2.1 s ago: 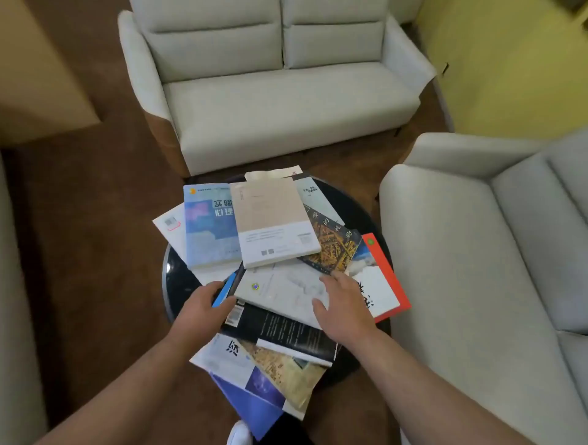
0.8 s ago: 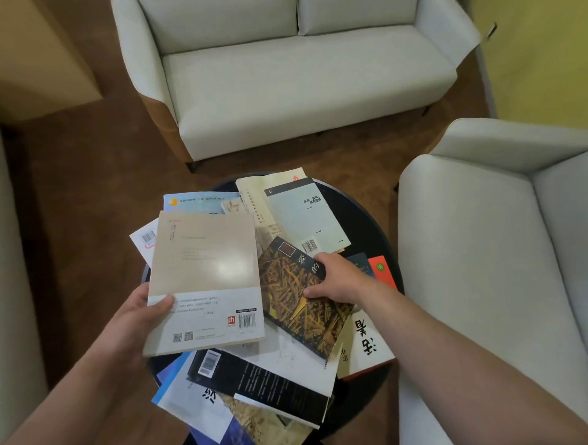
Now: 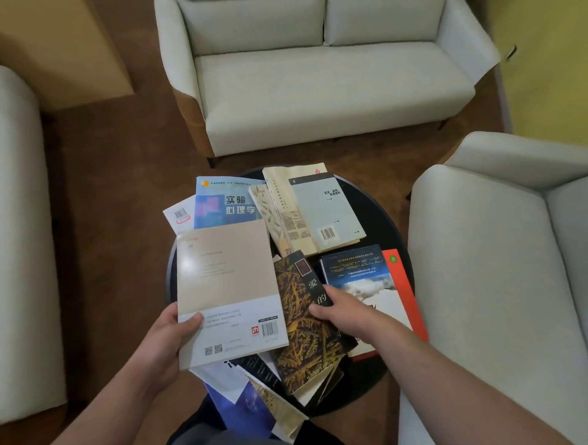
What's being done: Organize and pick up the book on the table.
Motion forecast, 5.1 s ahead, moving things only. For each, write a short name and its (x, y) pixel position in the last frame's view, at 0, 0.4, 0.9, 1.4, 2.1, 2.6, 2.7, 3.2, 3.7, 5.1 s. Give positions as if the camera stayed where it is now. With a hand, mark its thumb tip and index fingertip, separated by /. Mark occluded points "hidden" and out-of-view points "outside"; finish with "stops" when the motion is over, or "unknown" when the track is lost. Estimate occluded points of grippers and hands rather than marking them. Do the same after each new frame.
stack of books with beige and white cover: (230, 292) (266, 332) (280, 348) (268, 355) (270, 363) (277, 364) (277, 365) (290, 357) (286, 352) (274, 353)
black book with barcode: (257, 370) (257, 370) (198, 333) (196, 332) hidden hidden hidden hidden hidden hidden
left hand: (204, 318)/(205, 306) (246, 368)/(242, 350) (209, 336)/(223, 350) (197, 344)/(215, 350) (206, 336)/(222, 342) (217, 337)/(235, 337) (215, 332)/(239, 332) (224, 328)/(242, 336) (216, 316)/(250, 329) (252, 380)/(243, 354)
right hand: (307, 302)/(307, 293) (285, 302)/(288, 305) (288, 295)/(290, 306) (301, 293)/(285, 313) (308, 297)/(282, 317) (322, 315)/(298, 343) (320, 316)/(299, 346) (332, 302)/(307, 322) (328, 298)/(295, 318) (290, 376)/(296, 347)

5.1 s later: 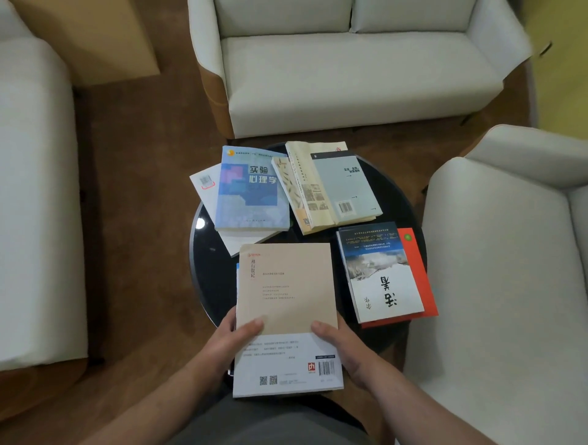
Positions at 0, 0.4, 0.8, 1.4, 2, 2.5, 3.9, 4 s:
stack of books with beige and white cover: (287, 317) (294, 306) (296, 308) (305, 294) stops
blue textbook with white book: (253, 190) (253, 190) (253, 190) (252, 189) (255, 188) (236, 181) (208, 156) (206, 157)
stack of pale blue and cream books: (338, 187) (338, 187) (338, 187) (332, 180) (326, 191) (297, 185) (256, 183) (255, 184)
left hand: (271, 325)/(260, 308) (277, 306)/(270, 293) (273, 295)/(268, 285) (218, 201)/(209, 212) (234, 193)/(219, 192) (218, 164)/(225, 185) (216, 157)/(216, 156) (224, 165)/(220, 155)
right hand: (305, 328)/(309, 309) (316, 315)/(315, 310) (318, 299)/(329, 271) (321, 183)/(328, 170) (332, 189)/(343, 190) (298, 186)/(313, 185) (271, 160)/(270, 155) (270, 161)/(270, 156)

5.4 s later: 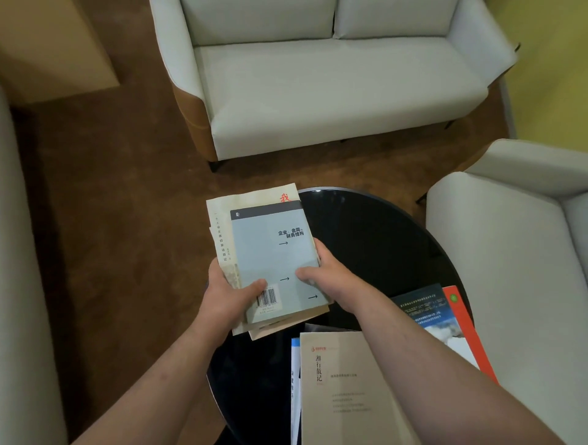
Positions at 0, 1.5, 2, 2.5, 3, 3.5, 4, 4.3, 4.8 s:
stack of books with beige and white cover: (351, 399) (351, 399) (351, 399) (351, 399) (351, 399) (351, 399) (337, 405) (338, 402) outside
mountain-cover book with red book: (441, 330) (438, 347) (431, 347) (415, 333) (426, 308) (430, 303) stops
left hand: (264, 282)/(232, 257) (498, 420)/(468, 384) (452, 386)/(412, 362) (433, 373)/(403, 358) (497, 357)/(461, 326) outside/(368, 422) (333, 429)/(322, 417) outside/(319, 410) outside
right hand: (294, 274)/(296, 240) (445, 364)/(462, 343) (464, 371)/(466, 354) (456, 360)/(453, 335) (472, 349)/(471, 326) (428, 422)/(418, 385) (389, 420)/(384, 399) outside/(383, 395) outside

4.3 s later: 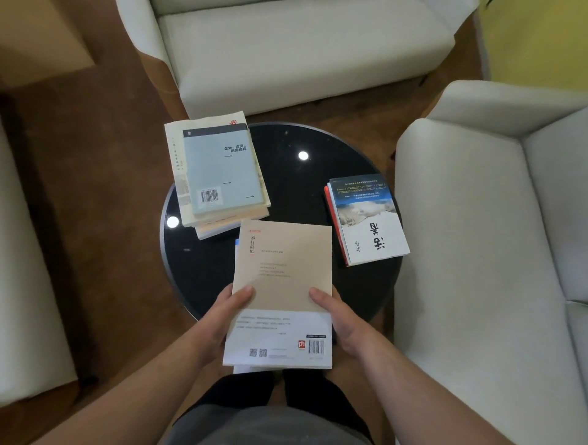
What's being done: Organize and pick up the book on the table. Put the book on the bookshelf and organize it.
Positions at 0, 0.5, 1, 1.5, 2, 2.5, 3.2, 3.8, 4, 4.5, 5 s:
stack of books with beige and white cover: (281, 292) (273, 335) (271, 341) (273, 338) (246, 334) (182, 355) outside outside outside outside outside
left hand: (260, 292)/(254, 284) (241, 337)/(255, 333) (235, 334)/(255, 345) (243, 337)/(250, 323) (201, 348)/(226, 309) (116, 390)/(160, 324) outside outside outside outside outside
right hand: (299, 296)/(315, 280) (304, 345)/(307, 323) (304, 349)/(307, 329) (305, 344)/(297, 333) (284, 345)/(293, 303) (233, 345)/(232, 297) outside outside outside outside outside

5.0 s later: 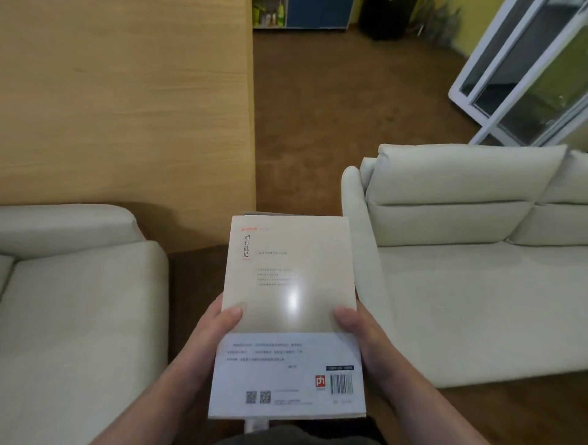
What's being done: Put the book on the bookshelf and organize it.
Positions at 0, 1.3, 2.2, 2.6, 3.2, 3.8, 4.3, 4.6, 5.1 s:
stack of books with beige and white cover: (289, 312) (327, 81) (303, 32) (280, 20) outside (204, 1) (164, 11) (142, 11) (103, 19)
left hand: (251, 319)/(258, 295) (311, 73)/(305, 96) (297, 19)/(293, 37) (275, 2)/(271, 27) outside/(230, 12) outside/(202, 18) (169, 11)/(172, 20) outside/(152, 28) (119, 13)/(119, 28)
right hand: (324, 311)/(316, 292) (352, 60)/(341, 81) (316, 19)/(309, 41) (290, 13)/(283, 31) outside/(239, 6) outside/(196, 6) outside/(153, 15) outside/(131, 23) (82, 0)/(89, 34)

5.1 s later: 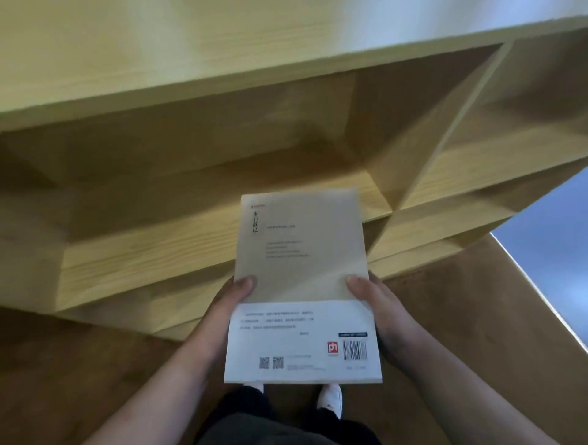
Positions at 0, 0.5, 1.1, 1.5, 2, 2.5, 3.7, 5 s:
stack of books with beige and white cover: (302, 284) (240, 212) (237, 199) (236, 206) (231, 216) (218, 215) (176, 198) (165, 211)
left hand: (256, 285)/(273, 289) (202, 206)/(224, 221) (207, 197)/(213, 213) (237, 188)/(208, 162) (227, 204)/(203, 168) (194, 186)/(189, 179) (167, 168)/(154, 171) (143, 199)/(157, 211)
right hand: (344, 283)/(333, 271) (269, 197)/(264, 214) (259, 184)/(258, 205) (283, 207)/(276, 229) (263, 230)/(267, 241) (251, 211)/(250, 218) (157, 173)/(190, 179) (168, 197)/(181, 204)

